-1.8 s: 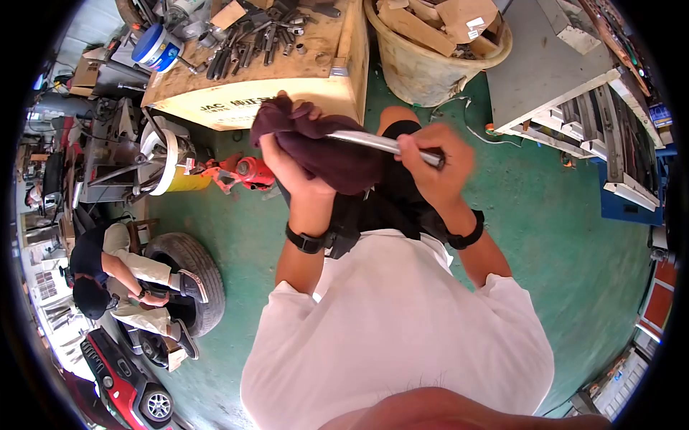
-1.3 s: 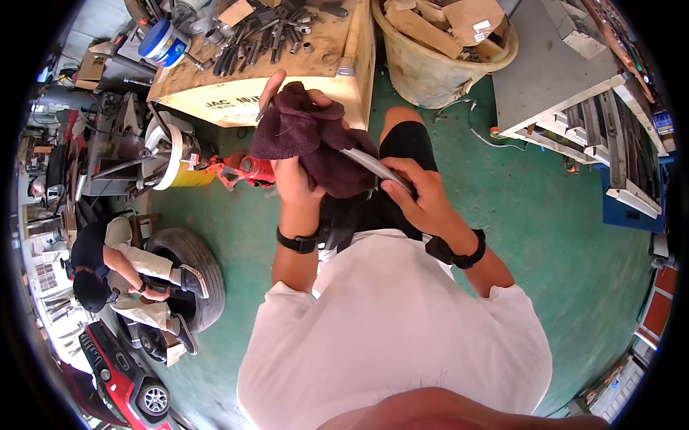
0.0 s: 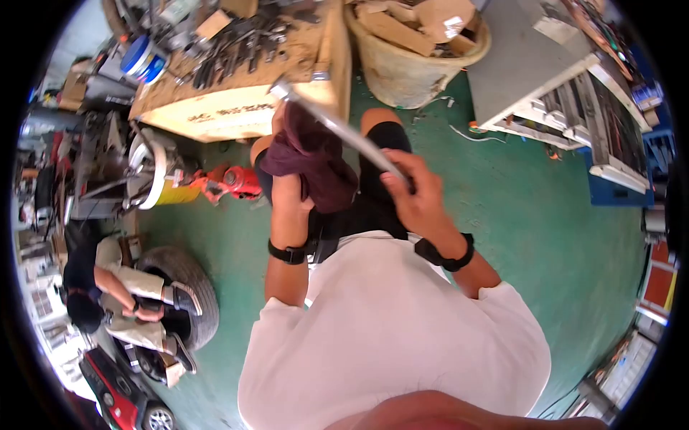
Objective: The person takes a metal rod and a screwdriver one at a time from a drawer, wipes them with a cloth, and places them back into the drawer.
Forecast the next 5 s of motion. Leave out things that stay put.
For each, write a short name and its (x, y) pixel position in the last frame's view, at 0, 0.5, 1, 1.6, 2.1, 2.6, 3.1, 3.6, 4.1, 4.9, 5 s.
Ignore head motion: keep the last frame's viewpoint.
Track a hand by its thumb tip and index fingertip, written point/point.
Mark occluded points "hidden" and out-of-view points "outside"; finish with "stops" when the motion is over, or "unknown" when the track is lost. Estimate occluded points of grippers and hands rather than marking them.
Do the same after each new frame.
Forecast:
dark maroon cloth: (309, 159) (325, 152) (388, 135) (424, 131) (401, 132) (470, 160) (352, 46) (310, 44) (312, 48) (319, 53) (339, 56)
silver metal rod with socket end: (342, 129) (359, 167) (432, 152) (463, 164) (443, 156) (456, 129) (630, 140) (615, 113) (609, 111) hidden hidden
left hand: (294, 132)/(288, 105) (293, 122)/(309, 101) (378, 108)/(377, 88) (413, 104)/(412, 85) (375, 94)/(398, 94) (481, 160)/(470, 125) (336, 35)/(335, 9) (302, 38)/(298, 21) (312, 50)/(305, 30) (315, 51)/(310, 41) (330, 52)/(326, 42)
right hand: (383, 175)/(388, 153) (391, 195)/(386, 180) (476, 194)/(462, 185) (492, 201)/(487, 187) (475, 185)/(475, 169) (490, 163)/(488, 153) (636, 165)/(632, 154) (625, 132)/(625, 128) (609, 134)/(615, 130) (601, 126)/(602, 124) (599, 125)/(602, 124)

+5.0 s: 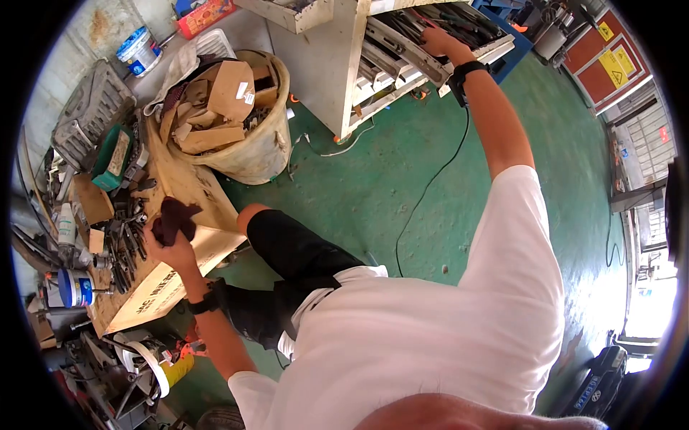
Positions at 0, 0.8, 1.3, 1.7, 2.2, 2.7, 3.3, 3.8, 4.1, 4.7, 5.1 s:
dark maroon cloth: (174, 219) (176, 254) (239, 213) (255, 215) (250, 222) (247, 232) (282, 227) (255, 228) (211, 268) (268, 253) (278, 253)
long screwdriver with red handle: hidden hidden hidden hidden (440, 23) (459, 33) (403, 108) (259, 215) (257, 250) (250, 244) (243, 247)
left hand: (167, 222)/(159, 218) (146, 267)/(147, 245) (197, 221)/(204, 191) (215, 212)/(222, 188) (212, 217)/(221, 193) (213, 236)/(220, 212) (255, 228)/(264, 208) (240, 201)/(239, 197) (165, 243)/(183, 250) (224, 237)/(245, 229) (240, 238)/(259, 229)
right hand: (420, 45)/(423, 41) (474, 33)/(468, 29) (452, 46)/(459, 41) (443, 41)/(450, 39) (456, 28)/(463, 40) (480, 48)/(498, 45) (441, 187)/(420, 178) (347, 218)/(326, 228) (366, 214)/(336, 231) (408, 183)/(342, 185) (398, 180)/(338, 171)

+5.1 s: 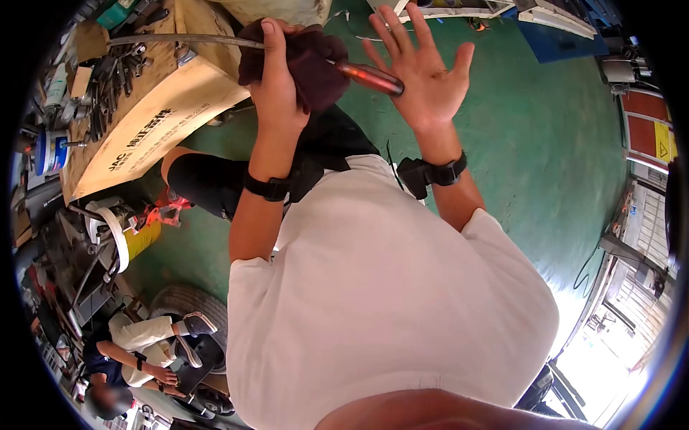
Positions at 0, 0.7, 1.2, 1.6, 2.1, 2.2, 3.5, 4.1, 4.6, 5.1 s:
dark maroon cloth: (301, 64) (299, 74) (315, 59) (334, 47) (304, 61) (296, 64) (287, 63) (288, 49) (325, 60) (332, 66)
long screwdriver with red handle: (258, 45) (240, 66) (250, 58) (250, 68) (213, 81) (203, 74) (221, 56) (220, 27) (244, 61) (252, 78)
left hand: (260, 29)/(289, 31) (240, 53)/(280, 34) (251, 41)/(289, 27) (239, 42)/(276, 47) (236, 44)/(268, 50) (240, 37)/(268, 47) (243, 38)/(270, 49) (260, 30)/(280, 34) (232, 73)/(218, 45) (266, 85)/(233, 83)
right hand: (475, 44)/(410, 6) (459, 41)/outside (329, 98)/(327, 59) (362, 55)/(379, 31) (342, 65)/(357, 52) (326, 84)/(334, 56) (312, 88)/(309, 37) (305, 73)/(304, 52) (343, 65)/(335, 40) (366, 66)/(326, 32)

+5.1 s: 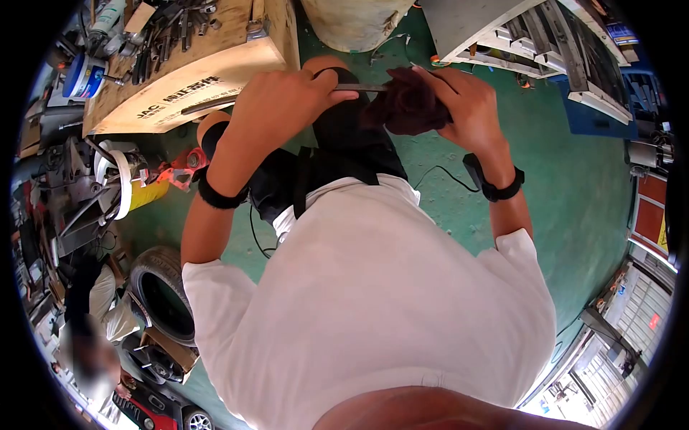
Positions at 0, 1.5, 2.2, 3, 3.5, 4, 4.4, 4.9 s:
dark maroon cloth: (409, 102) (377, 98) (307, 64) (161, 143) (164, 126) (205, 99) (217, 99) (200, 108)
long screwdriver with red handle: (336, 87) (417, 31) outside (113, 129) (143, 138) (181, 126) (183, 135) (185, 146)
left hand: (349, 100)/(317, 85) (369, 131)/(350, 86) (251, 91)/(215, 112) (183, 168)/(151, 143) (155, 131)/(152, 113) (192, 104)/(209, 79) (210, 105)/(221, 94) (204, 117)/(194, 107)
right hand: (437, 112)/(418, 71) (389, 102)/(370, 70) (305, 71)/(318, 33) (170, 161)/(155, 130) (203, 118)/(167, 110) (229, 88)/(193, 102) (237, 99)/(214, 85) (204, 103)/(196, 87)

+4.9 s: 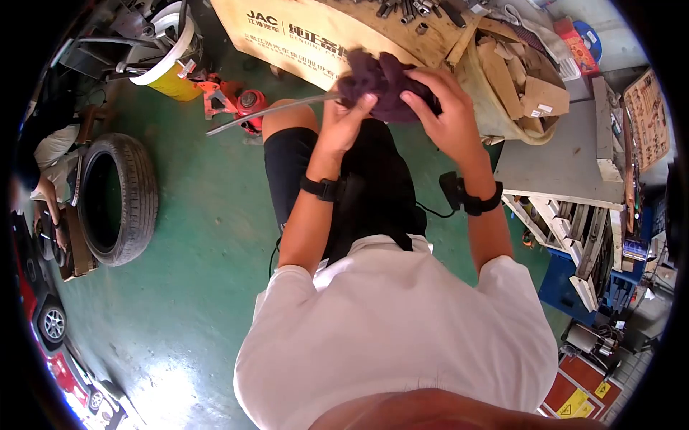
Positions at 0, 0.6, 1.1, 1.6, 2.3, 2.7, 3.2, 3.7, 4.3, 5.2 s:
dark maroon cloth: (385, 86) (364, 74) (377, 75) (377, 86) (362, 85) (363, 94) (360, 85) (425, 73) (472, 82) (467, 86)
long screwdriver with red handle: (328, 97) (313, 94) (321, 99) (323, 96) (313, 96) (311, 95) (306, 97) (349, 62) (388, 62) (415, 67)
left hand: (373, 95)/(365, 73) (328, 83)/(325, 68) (338, 81)/(349, 67) (322, 75)/(347, 68) (325, 71)/(339, 69) (312, 72)/(330, 62) (321, 69)/(315, 55) (338, 74)/(307, 48) (300, 74)/(303, 60) (298, 76)/(304, 67)
right hand: (409, 94)/(417, 74) (419, 85)/(429, 87) (400, 79)/(404, 57) (385, 98)/(401, 62) (382, 89)/(393, 59) (395, 99)/(400, 72) (368, 85)/(391, 51) (456, 76)/(472, 55) (502, 87)/(529, 75) (500, 95)/(513, 66)

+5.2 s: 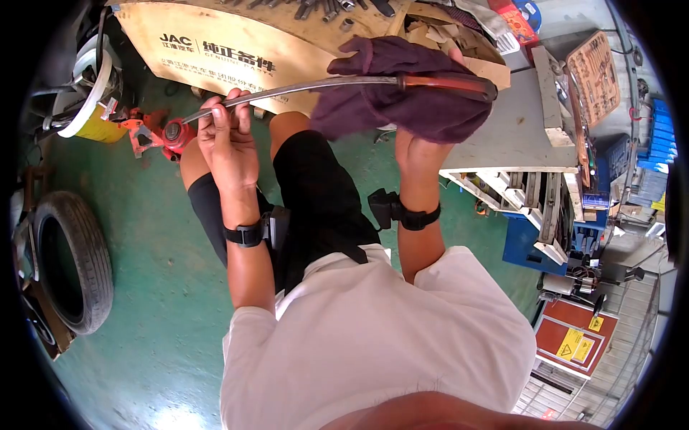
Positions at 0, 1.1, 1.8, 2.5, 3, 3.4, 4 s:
dark maroon cloth: (409, 95) (400, 104) (408, 92) (387, 107) (392, 131) (388, 131) (402, 121)
long screwdriver with red handle: (344, 81) (329, 92) (321, 88) (306, 98) (300, 103) (293, 107) (324, 101)
left hand: (212, 112)/(217, 98) (222, 111)/(225, 105) (209, 110)/(213, 106) (198, 109)/(198, 117) (204, 105)/(207, 108) (196, 107)/(200, 111) (204, 106)/(220, 90)
right hand: (450, 103)/(461, 63) (434, 91)/(439, 69) (436, 90)/(458, 55) (400, 103)/(448, 58) (432, 104)/(442, 69) (395, 114)/(422, 71) (405, 118)/(418, 92)

